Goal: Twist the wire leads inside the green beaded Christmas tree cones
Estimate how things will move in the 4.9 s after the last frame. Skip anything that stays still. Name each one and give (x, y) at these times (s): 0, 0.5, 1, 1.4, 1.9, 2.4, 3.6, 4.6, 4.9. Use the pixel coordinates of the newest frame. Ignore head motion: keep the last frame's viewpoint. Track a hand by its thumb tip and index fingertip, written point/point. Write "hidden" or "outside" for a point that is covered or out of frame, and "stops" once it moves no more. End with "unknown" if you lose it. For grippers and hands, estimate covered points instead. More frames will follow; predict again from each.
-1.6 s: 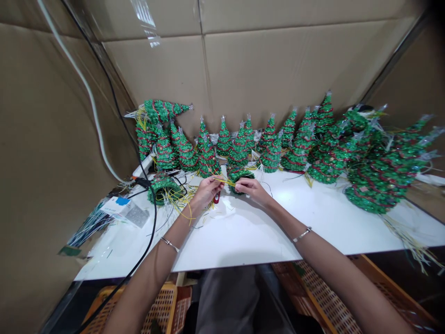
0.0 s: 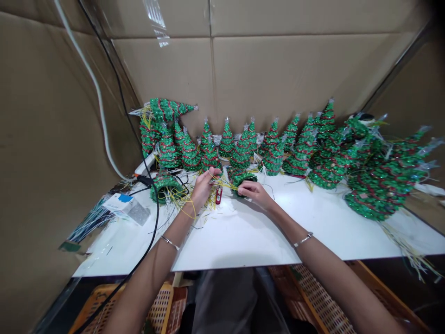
left hand: (215, 169)/(219, 172) (214, 171)/(212, 171) (203, 167)/(201, 168) (220, 172)/(217, 168) (200, 165)/(199, 166) (246, 173)/(246, 175) (248, 183)/(244, 183) (242, 178)/(241, 181) (241, 178)/(240, 182)
right hand: (239, 190)/(239, 196) (238, 188)/(239, 195) (237, 188)/(238, 194) (238, 187)/(239, 194) (242, 183)/(241, 190) (247, 178)/(245, 179) (248, 178)/(245, 181) (242, 183)/(240, 186) (242, 182)/(240, 186)

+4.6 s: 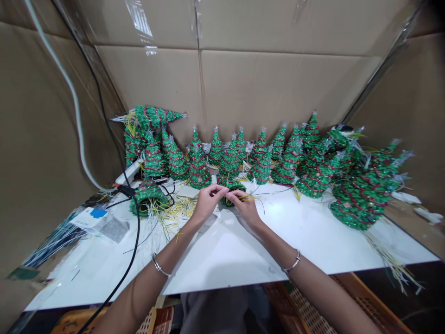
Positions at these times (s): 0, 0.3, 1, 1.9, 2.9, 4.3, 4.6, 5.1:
left hand: (228, 189)/(227, 192) (227, 189)/(227, 193) (220, 183)/(221, 185) (220, 182)/(221, 183) (226, 189)/(228, 191) (227, 187)/(226, 187) (226, 186)/(224, 187) (223, 186)/(223, 186)

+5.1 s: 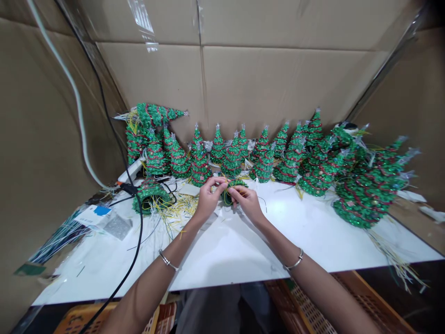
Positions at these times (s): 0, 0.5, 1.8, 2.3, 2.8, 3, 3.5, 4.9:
left hand: (226, 184)/(226, 184) (228, 185)/(229, 185) (223, 182)/(223, 183) (224, 182)/(224, 182) (224, 182)/(223, 182) (219, 179)/(217, 179) (227, 186)/(228, 187) (223, 182)/(223, 182)
right hand: (230, 190)/(231, 197) (230, 189)/(231, 197) (232, 194)/(226, 183) (231, 194)/(225, 183) (231, 193)/(225, 183) (233, 190)/(228, 186) (231, 190)/(227, 198) (228, 192)/(224, 184)

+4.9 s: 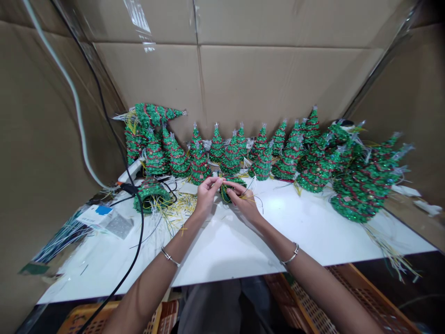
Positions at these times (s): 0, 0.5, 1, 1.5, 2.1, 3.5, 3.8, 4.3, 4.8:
left hand: (222, 180)/(221, 180) (220, 178)/(218, 179) (223, 185)/(223, 186) (225, 183)/(224, 183) (228, 183)/(226, 184) (227, 184)/(227, 183) (223, 182)/(222, 183) (229, 187)/(229, 188) (226, 185)/(226, 185)
right hand: (227, 189)/(223, 182) (229, 188)/(226, 185) (229, 188)/(226, 195) (230, 187)/(228, 187) (229, 187)/(229, 186) (229, 188)/(230, 187) (232, 186)/(228, 186) (229, 190)/(228, 192) (231, 189)/(232, 190)

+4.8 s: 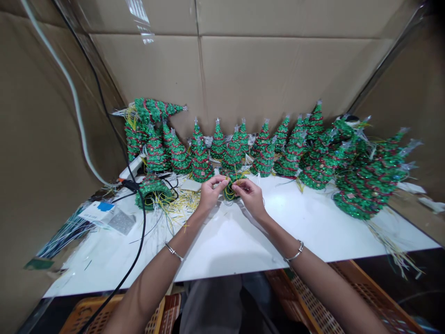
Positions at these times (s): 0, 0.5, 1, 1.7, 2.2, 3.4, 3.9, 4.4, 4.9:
right hand: (233, 186)/(234, 186) (233, 185)/(233, 186) (233, 186)/(234, 187) (235, 185)/(233, 185) (231, 190)/(233, 200) (231, 188)/(230, 185) stops

